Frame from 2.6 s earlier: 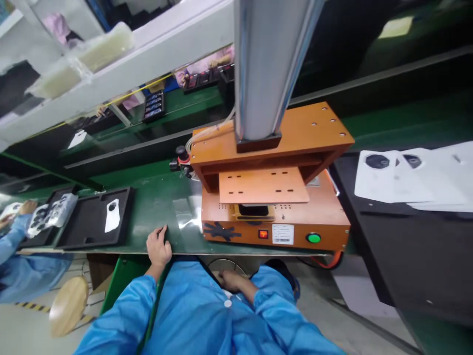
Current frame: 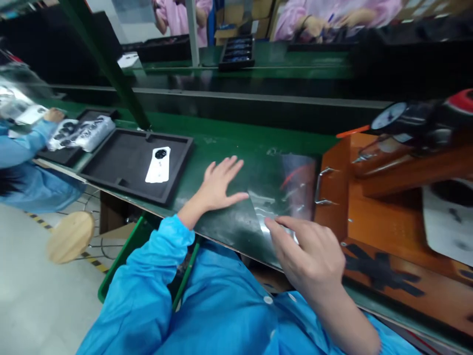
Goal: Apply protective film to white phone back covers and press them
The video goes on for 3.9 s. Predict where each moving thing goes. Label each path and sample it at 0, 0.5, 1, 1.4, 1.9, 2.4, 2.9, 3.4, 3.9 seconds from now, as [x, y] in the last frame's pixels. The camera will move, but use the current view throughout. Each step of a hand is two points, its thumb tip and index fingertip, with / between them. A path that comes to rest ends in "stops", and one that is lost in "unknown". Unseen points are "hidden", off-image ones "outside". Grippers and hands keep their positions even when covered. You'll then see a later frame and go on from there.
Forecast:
white phone back cover: [158, 165] [156, 160] [154, 156] [229, 218] [236, 220] stops
clear protective film: [266, 217] [261, 197] [265, 204] [259, 198] [229, 205] stops
right hand: [278, 228]/[267, 222] [266, 192]/[260, 196] [270, 198]/[266, 196] [262, 195]/[263, 204] [240, 198]/[242, 205] [233, 200]/[233, 205] stops

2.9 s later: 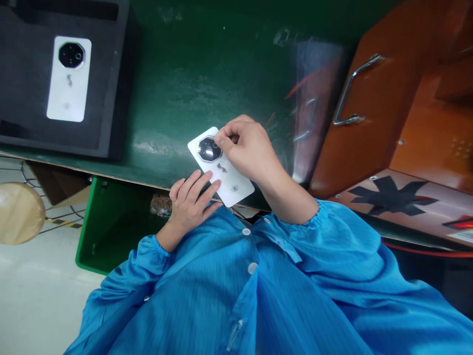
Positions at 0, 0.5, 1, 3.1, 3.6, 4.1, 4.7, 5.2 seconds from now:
right hand: [216, 137]/[216, 143] [218, 136]/[216, 142] [218, 136]/[217, 143] outside outside outside outside outside

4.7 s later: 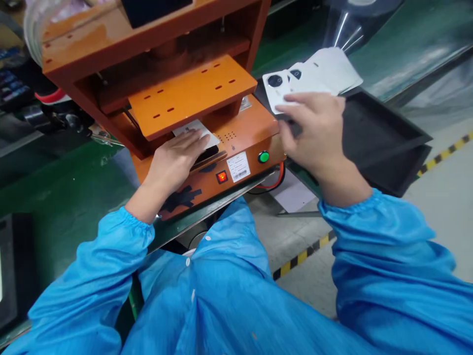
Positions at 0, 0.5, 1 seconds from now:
right hand: [279, 121]/[272, 111] [239, 159]/[227, 157] [243, 156]/[231, 153]

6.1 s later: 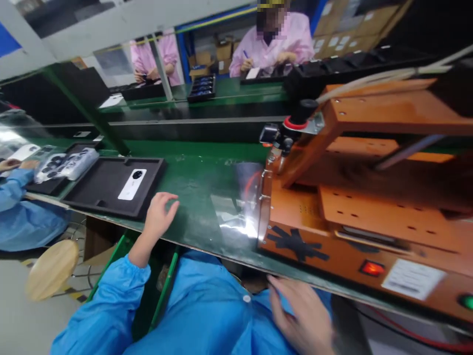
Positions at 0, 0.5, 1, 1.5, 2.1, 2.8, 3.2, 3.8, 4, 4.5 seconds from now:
clear protective film: [228, 216] [228, 216] [208, 228] [218, 229] [223, 228] [198, 247] [198, 239] [197, 226] [201, 232] [194, 237]
left hand: [176, 201]/[176, 198] [201, 234]/[201, 239] [206, 212]/[210, 214] [217, 230]/[218, 231] [213, 241]/[220, 235] [142, 256]/[140, 257] [211, 258]/[215, 244] [197, 236]/[202, 243] [197, 240]/[200, 248] [196, 246]/[196, 252]
right hand: [262, 280]/[255, 264] [231, 267]/[225, 260] [216, 302]/[211, 289] [221, 234]/[218, 225] [223, 236]/[217, 233] [221, 234]/[221, 240] unknown

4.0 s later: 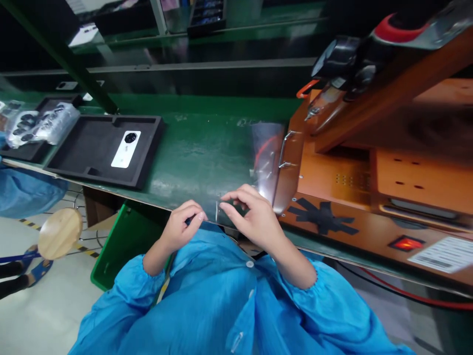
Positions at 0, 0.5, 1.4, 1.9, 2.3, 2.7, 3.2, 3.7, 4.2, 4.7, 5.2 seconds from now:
white phone back cover: [126, 149] [126, 149] [119, 148] [213, 201] stops
clear protective film: [217, 210] [206, 215] [222, 192] [231, 179] [209, 183] stops
left hand: [203, 213]/[205, 221] [202, 219]/[201, 224] [127, 141]/[115, 142] [215, 200]/[199, 178] [218, 234]/[211, 208] stops
right hand: [223, 204]/[221, 202] [216, 210]/[216, 213] [234, 216]/[235, 227] [231, 173]/[230, 180] [218, 178]/[219, 185] [215, 180]/[214, 186] stops

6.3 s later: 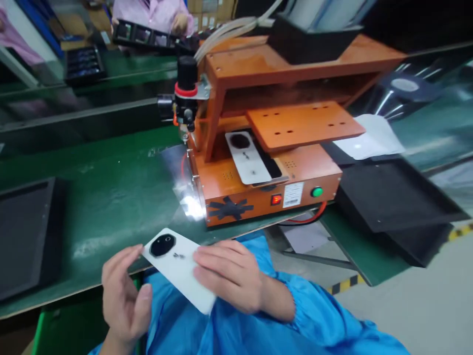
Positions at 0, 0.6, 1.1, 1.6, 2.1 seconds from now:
white phone back cover: [248, 157] [257, 158] [227, 248] [211, 252] [213, 258]
white phone back cover: [185, 268] [317, 183] [255, 158] [253, 161] [251, 166]
left hand: [147, 271]/[141, 248] [251, 159]/[236, 171] [203, 243]/[195, 252] [201, 258]/[194, 249] [207, 257]/[206, 260]
right hand: [208, 281]/[195, 273] [340, 209]/[332, 199] [266, 166]/[251, 159] [244, 172]/[248, 157] [231, 149]/[239, 135]

